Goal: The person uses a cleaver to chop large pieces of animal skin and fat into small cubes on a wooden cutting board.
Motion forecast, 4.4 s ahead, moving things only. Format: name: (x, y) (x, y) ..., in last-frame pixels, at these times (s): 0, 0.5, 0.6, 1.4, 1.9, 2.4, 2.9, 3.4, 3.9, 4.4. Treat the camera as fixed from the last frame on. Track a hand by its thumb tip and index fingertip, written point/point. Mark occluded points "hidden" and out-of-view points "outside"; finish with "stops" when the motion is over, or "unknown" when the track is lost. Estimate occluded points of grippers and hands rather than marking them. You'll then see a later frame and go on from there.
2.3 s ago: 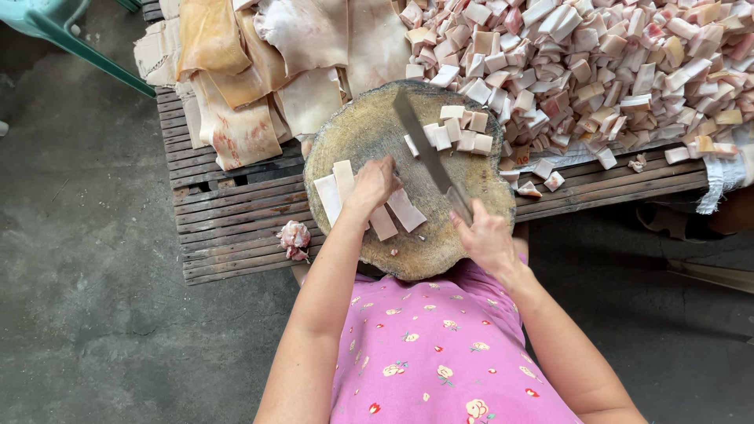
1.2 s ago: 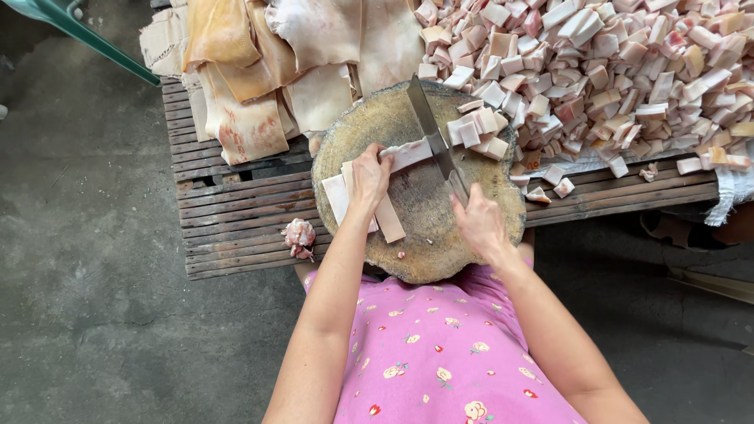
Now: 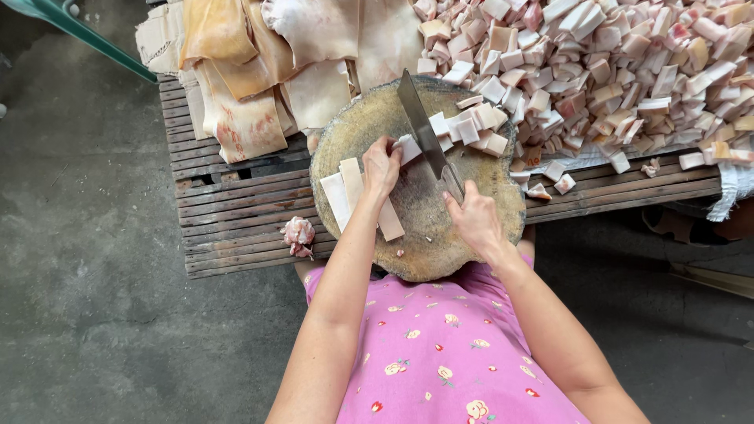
steel cleaver: (425, 132) (416, 144) (420, 132) (459, 160) (460, 157) (439, 120) (448, 92) (446, 88) (438, 91) (436, 132)
strip of pork skin: (388, 217) (388, 217) (388, 217) (392, 206) (409, 155) (413, 155) (412, 156) (411, 155) (409, 156) (399, 159)
left hand: (398, 149)/(395, 142) (399, 145)/(395, 136) (402, 148)/(397, 139) (395, 181)/(386, 175) (390, 164)/(381, 150) (386, 165)/(380, 159) (391, 163)/(386, 160) (394, 160)/(391, 158) (392, 160)/(392, 152) (374, 152)/(373, 143)
right hand: (444, 193)/(460, 192) (436, 197)/(449, 197) (443, 194)/(453, 196) (477, 222)/(491, 223) (475, 220)/(492, 219) (455, 197)/(470, 194) (453, 194)/(467, 187) (450, 195)/(464, 191) (454, 199)/(467, 192) (454, 209)/(466, 206)

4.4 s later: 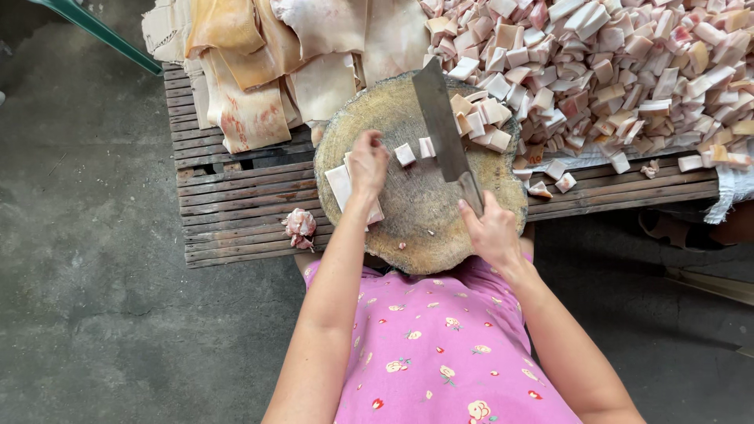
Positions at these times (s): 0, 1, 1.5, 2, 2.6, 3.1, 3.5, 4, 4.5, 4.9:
steel cleaver: (443, 127) (460, 157) (459, 109) (448, 121) (445, 98) (440, 117) (418, 142) (433, 191) (452, 144) (454, 144)
strip of pork skin: (356, 179) (432, 143) (412, 156) (406, 160) (412, 158) (415, 157) (410, 157) hidden hidden hidden
strip of pork skin: hidden (374, 209) (374, 209) (374, 209) (374, 209) (374, 209) (374, 209) (373, 196) (392, 213) (407, 149)
left hand: (380, 147)/(378, 138) (399, 169)/(410, 162) (386, 165)/(380, 161) (386, 166)/(381, 165) (397, 163)/(392, 160) (402, 161)/(400, 156) (402, 159)/(398, 155) (371, 165)/(357, 144) (398, 188)/(395, 183) (383, 161)/(376, 153)
right hand: (460, 204)/(471, 202) (475, 216)/(491, 213) (477, 202)/(491, 198) (469, 195)/(481, 196) (462, 192)/(475, 187) (462, 200)/(474, 195) (443, 208)/(456, 208) (473, 235)/(488, 227) (476, 206)/(494, 204) (475, 200)/(491, 203)

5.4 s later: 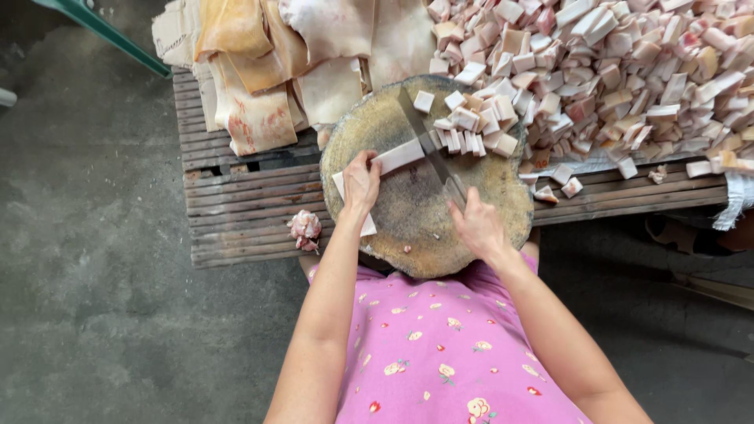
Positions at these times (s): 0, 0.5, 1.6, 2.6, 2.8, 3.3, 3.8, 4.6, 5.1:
steel cleaver: (426, 141) (419, 140) (405, 149) (451, 162) (455, 161) (419, 143) (418, 118) (416, 145) (401, 157)
strip of pork skin: (345, 194) (345, 194) (345, 194) (425, 206) (406, 171) (391, 168) (390, 165) (385, 174) (387, 174)
left hand: (377, 158)/(374, 152) (387, 159)/(385, 153) (395, 161)/(393, 156) (396, 177)/(393, 171) (381, 165)/(375, 158) (375, 170)/(371, 167) (381, 170)/(378, 167) (385, 166)/(386, 163) (393, 172)/(386, 164)
right hand: (450, 198)/(466, 196) (443, 195)/(459, 192) (433, 206)/(450, 203) (476, 225)/(491, 225) (475, 222)/(492, 225) (442, 200)/(458, 196) (439, 201)/(455, 198) (444, 212)/(457, 211) (430, 217)/(446, 212)

